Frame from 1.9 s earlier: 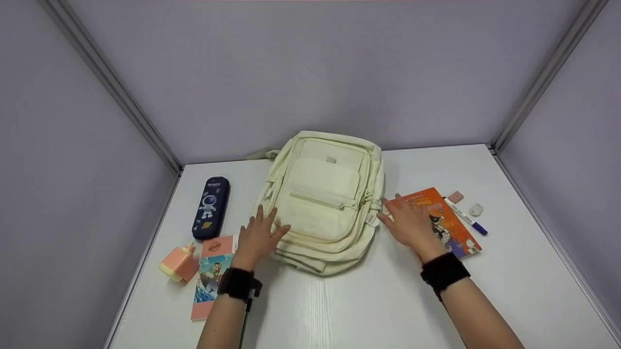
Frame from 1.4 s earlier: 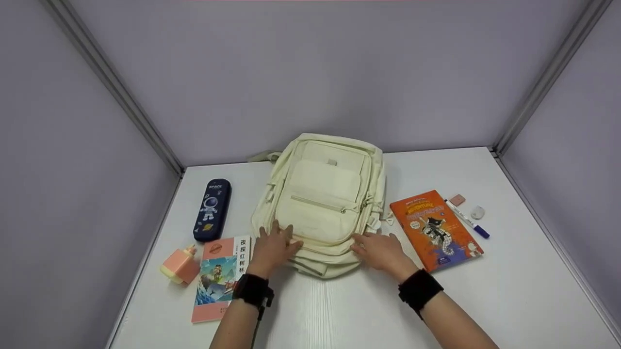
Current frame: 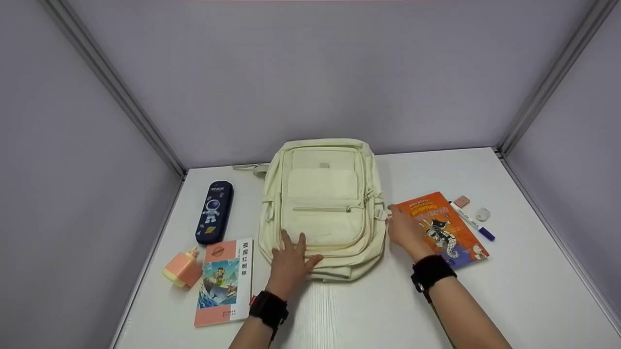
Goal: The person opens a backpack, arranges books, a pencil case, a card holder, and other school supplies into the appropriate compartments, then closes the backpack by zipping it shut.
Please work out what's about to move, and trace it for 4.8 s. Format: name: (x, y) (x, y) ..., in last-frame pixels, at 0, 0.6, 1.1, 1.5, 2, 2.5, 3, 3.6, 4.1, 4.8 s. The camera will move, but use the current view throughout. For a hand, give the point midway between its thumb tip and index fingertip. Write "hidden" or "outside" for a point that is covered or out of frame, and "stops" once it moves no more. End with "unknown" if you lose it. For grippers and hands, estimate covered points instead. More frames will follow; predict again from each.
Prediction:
left hand: (310, 245) (312, 250) (313, 249) (314, 245) (319, 237) (320, 236) (320, 237) (320, 236) (351, 256) (366, 257)
right hand: (386, 213) (387, 216) (386, 231) (387, 252) (388, 235) (388, 243) (384, 254) (370, 260) (370, 260) (364, 267)

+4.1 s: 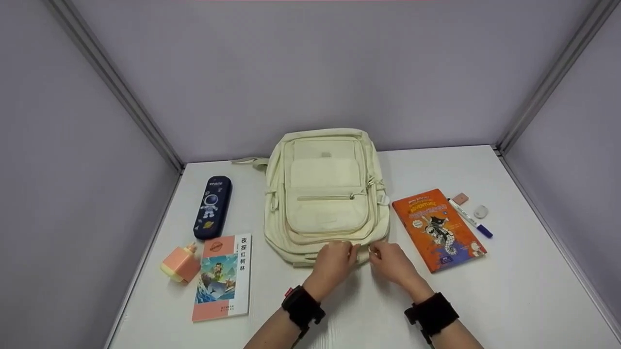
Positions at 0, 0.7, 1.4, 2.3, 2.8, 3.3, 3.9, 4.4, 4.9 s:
left hand: (351, 252) (366, 253) (360, 253) (318, 255) (304, 257) (296, 253) (290, 255) (296, 249) (289, 251)

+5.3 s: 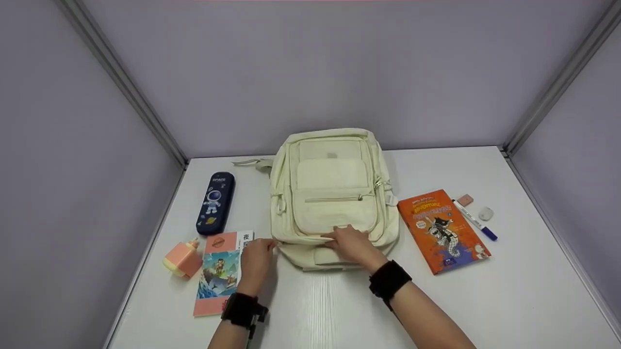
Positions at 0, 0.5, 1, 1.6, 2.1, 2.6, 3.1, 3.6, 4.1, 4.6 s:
left hand: (273, 248) (262, 239) (262, 222) (260, 208) (263, 207) (271, 208) (308, 241) (315, 252) (313, 231) (304, 205)
right hand: (321, 241) (323, 244) (324, 245) (323, 245) (323, 245) (325, 245) (337, 245) (345, 247) (348, 230) (356, 206)

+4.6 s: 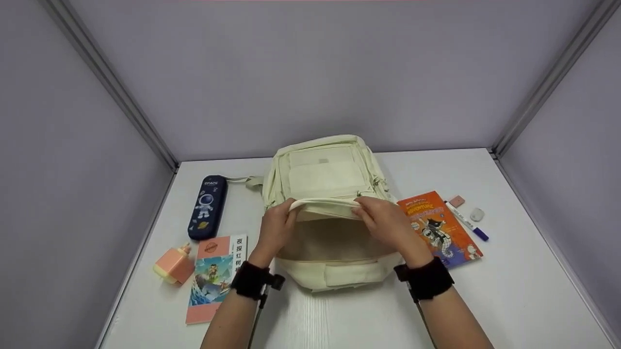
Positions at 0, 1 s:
left hand: (300, 209) (298, 191)
right hand: (352, 209) (364, 177)

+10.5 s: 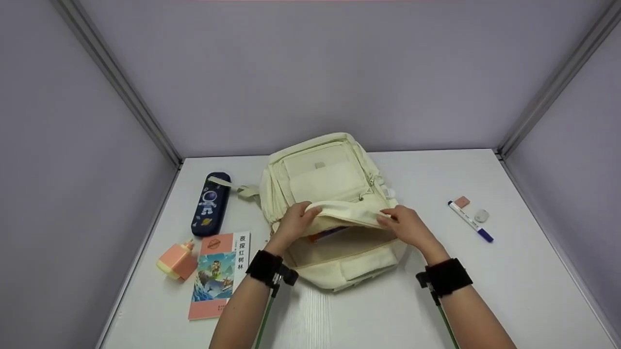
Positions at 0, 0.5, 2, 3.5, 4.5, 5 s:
pink and white book: (219, 274) (219, 274) (209, 267) (235, 254) (239, 243) (240, 244)
navy astronaut pencil case: (211, 204) (211, 204) (212, 203) (218, 190) (219, 182) (219, 182)

